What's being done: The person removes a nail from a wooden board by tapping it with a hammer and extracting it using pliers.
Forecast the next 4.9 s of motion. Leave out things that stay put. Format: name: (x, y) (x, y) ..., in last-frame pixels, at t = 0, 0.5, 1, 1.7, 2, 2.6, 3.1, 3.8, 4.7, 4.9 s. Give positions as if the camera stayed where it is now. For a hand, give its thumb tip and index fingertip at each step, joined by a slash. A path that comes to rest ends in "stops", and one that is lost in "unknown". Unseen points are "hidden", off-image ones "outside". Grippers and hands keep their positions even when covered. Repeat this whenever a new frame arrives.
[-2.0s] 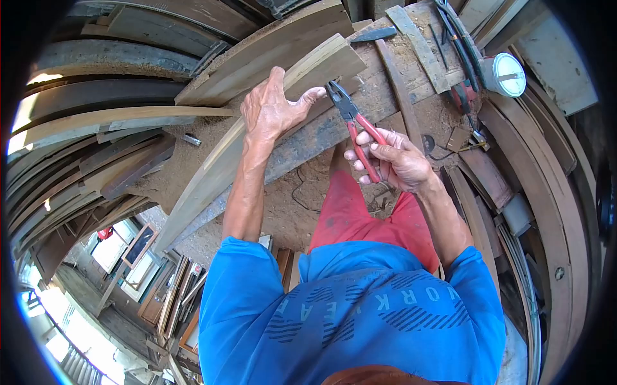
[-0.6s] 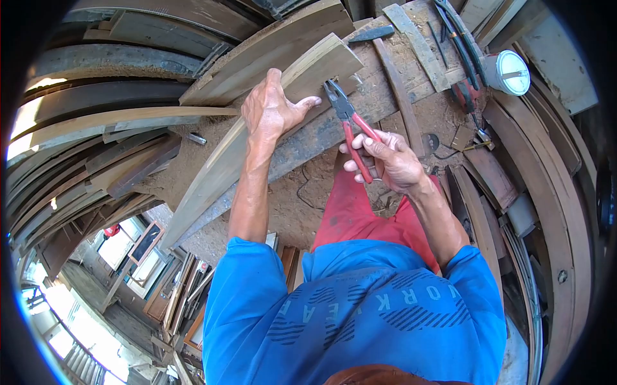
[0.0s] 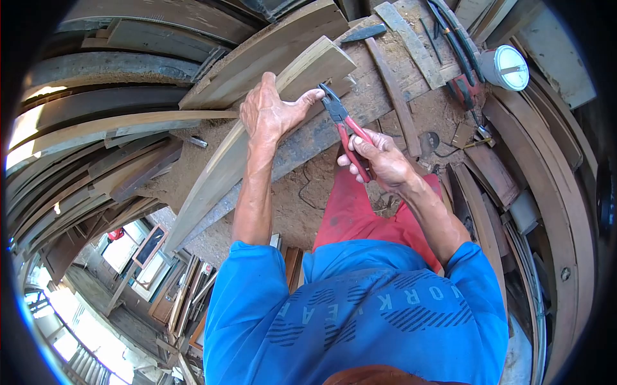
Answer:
red-handled pliers: (343, 121) (347, 121) (351, 122) (342, 122) (343, 120) (343, 121) (344, 121) (393, 119) (343, 119) (340, 120)
left hand: (322, 96)/(275, 90) (314, 102)/(274, 88) (312, 99)/(274, 83) (321, 95)/(276, 87) (323, 102)/(276, 87) (322, 102)/(274, 88) (323, 102)/(273, 90) (311, 105)/(277, 86) (319, 97)/(275, 85) (319, 96)/(273, 85)
right hand: (354, 138)/(345, 142) (356, 134)/(352, 144) (358, 145)/(350, 150) (352, 140)/(344, 145) (356, 136)/(346, 139) (357, 135)/(346, 141) (351, 135)/(349, 148) (399, 140)/(388, 149) (354, 134)/(344, 141) (346, 133)/(337, 138)

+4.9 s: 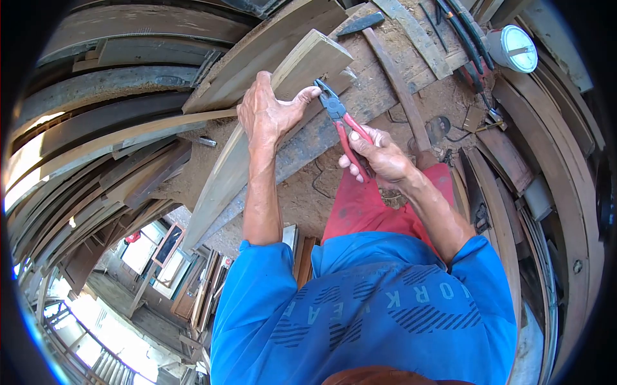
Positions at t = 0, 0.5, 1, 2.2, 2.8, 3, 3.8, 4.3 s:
red-handled pliers: (342, 118) (346, 115) (350, 123) (348, 120) (381, 121) (394, 127) (396, 55) (375, 109)
long pale wooden board with a knot: (235, 149) (231, 151) (236, 150) (235, 152) (255, 144) stops
left hand: (319, 95)/(270, 87) (312, 95)/(272, 81) (309, 96)/(273, 83) (315, 101)/(273, 86) (336, 108)/(295, 74) (335, 108)/(306, 77) (338, 117)/(329, 89) (337, 133)/(334, 86)
right hand: (350, 133)/(341, 137) (359, 128)/(346, 134) (360, 152)/(353, 150) (351, 133)/(351, 161) (381, 143)/(377, 139) (390, 149)/(392, 143) (408, 90)/(412, 71) (381, 147)/(375, 138)

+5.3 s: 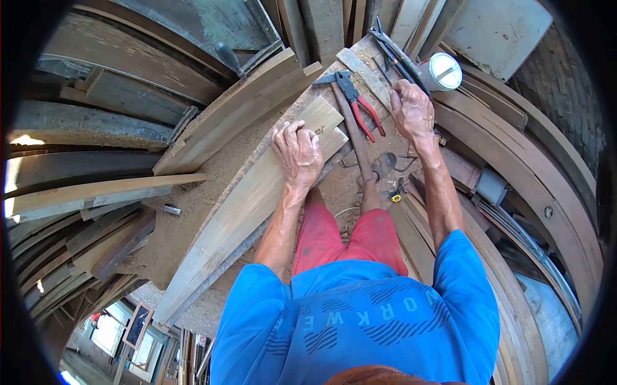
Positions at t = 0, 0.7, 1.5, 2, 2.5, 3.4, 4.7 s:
wooden-handled hammer: (351, 123) (351, 123) (351, 123) (353, 118) (346, 127) (365, 110) (413, 90)
thin dark metal nail punch: (383, 71) (383, 71) (327, 167) (294, 132) (305, 119) (320, 117) (329, 112)
left hand: (314, 140)/(311, 134) (332, 175)/(323, 148) (336, 173)/(341, 166) (304, 130)/(303, 127) (313, 123)/(312, 122) (321, 123)/(320, 120) (333, 117)/(328, 114)
right hand: (392, 94)/(394, 90) (402, 71)/(408, 59) (339, 180)/(338, 170) (356, 152)/(363, 129) (356, 153)/(353, 122) (386, 132)/(374, 103) (407, 122)/(410, 94)

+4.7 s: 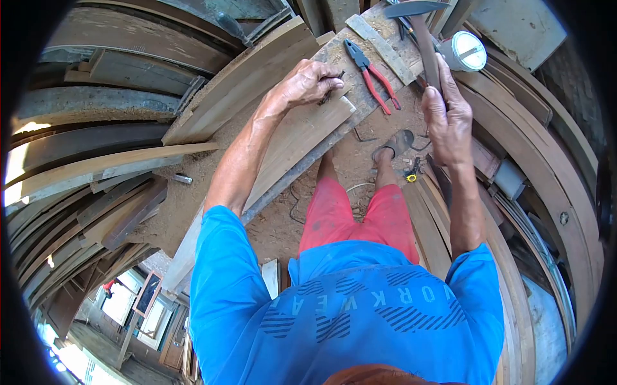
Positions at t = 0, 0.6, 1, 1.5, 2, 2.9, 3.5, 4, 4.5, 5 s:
wooden-handled hammer: (428, 60) (418, 83) (417, 108) (414, 93) (368, 67) (391, 100) (299, 65) (373, 75) (322, 75) (322, 75)
thin dark metal nail punch: (337, 81) (338, 83) (323, 85) (304, 87) (316, 85) (302, 91) (304, 96) (309, 97) hidden hidden
left hand: (339, 85)/(335, 82) (337, 89)/(335, 83) (351, 94)/(352, 90) (314, 90)/(312, 87) (320, 93)/(317, 93) (310, 91)/(312, 90) (311, 95)/(312, 94) (313, 99)/(312, 94) (311, 102)/(306, 103) (308, 104)/(307, 105)
right hand: (419, 93)/(423, 63) (418, 104)/(420, 78) (415, 125)/(419, 101) (412, 123)/(417, 90) (382, 101)/(375, 57) (400, 127)/(398, 98) (347, 82)/(315, 47) (396, 95)/(377, 69) (255, 105)/(242, 86) (257, 114)/(243, 100)

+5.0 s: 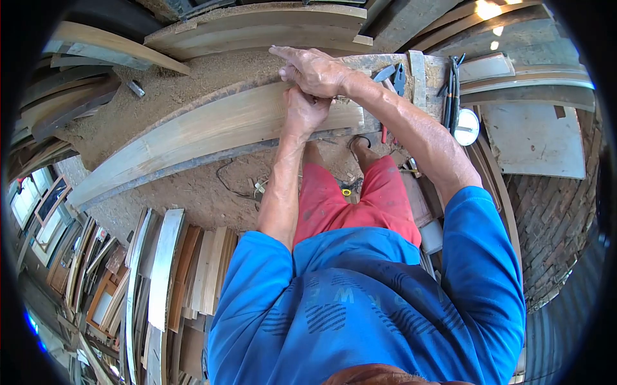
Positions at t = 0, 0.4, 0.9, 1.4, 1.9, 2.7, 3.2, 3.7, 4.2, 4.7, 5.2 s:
red-handled pliers: (397, 87) (397, 87) (397, 87) (397, 87) (397, 87) (397, 87) (397, 87) (397, 87) (398, 107) (351, 125) (353, 134)
wooden-handled hammer: (390, 90) (390, 90) (390, 90) (390, 90) (390, 90) (404, 109) (424, 100) (434, 121) stops
long pale wooden board with a knot: (207, 124) (207, 124) (207, 124) (207, 124) (207, 124) (207, 124) (207, 124) (207, 124) (195, 104) (196, 107) (202, 113)
thin dark metal nail punch: hidden hidden (332, 95) (320, 97) (349, 129) hidden hidden hidden hidden hidden hidden
left hand: (328, 91)/(325, 92) (326, 92)/(325, 94) (326, 91)/(324, 97) (319, 92)/(321, 97) (358, 135)/(357, 136) (336, 104)/(322, 67) (322, 114)/(339, 104) (311, 133)/(327, 71) (338, 82)/(317, 39) (314, 91)/(300, 54) (317, 104)/(304, 66)
right hand: (280, 70)/(273, 48) (275, 74)/(265, 53) (270, 76)/(261, 56) (332, 39)/(326, 29) (373, 144)/(369, 123) (402, 116)/(409, 103) (420, 109)/(428, 100) (389, 124)/(404, 115) (385, 139)/(382, 134) (354, 178)/(352, 166) (355, 179)/(347, 161)

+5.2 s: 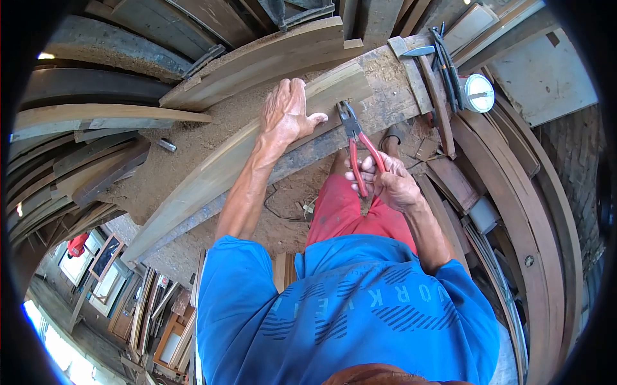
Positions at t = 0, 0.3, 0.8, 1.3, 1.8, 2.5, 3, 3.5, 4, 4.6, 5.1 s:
red-handled pliers: (356, 137) (355, 138) (361, 137) (364, 150) (363, 146) (357, 136) (366, 146) (361, 143) (364, 135) (364, 140) (369, 140)
right hand: (375, 177)/(363, 162) (375, 159)/(360, 165) (374, 148)/(370, 163) (369, 168)/(373, 185) (371, 171)/(365, 181) (366, 143)/(355, 157) (366, 159)/(364, 173) (368, 164)/(360, 157) (373, 142)/(362, 148) (364, 152)/(363, 169) (369, 158)/(365, 171)

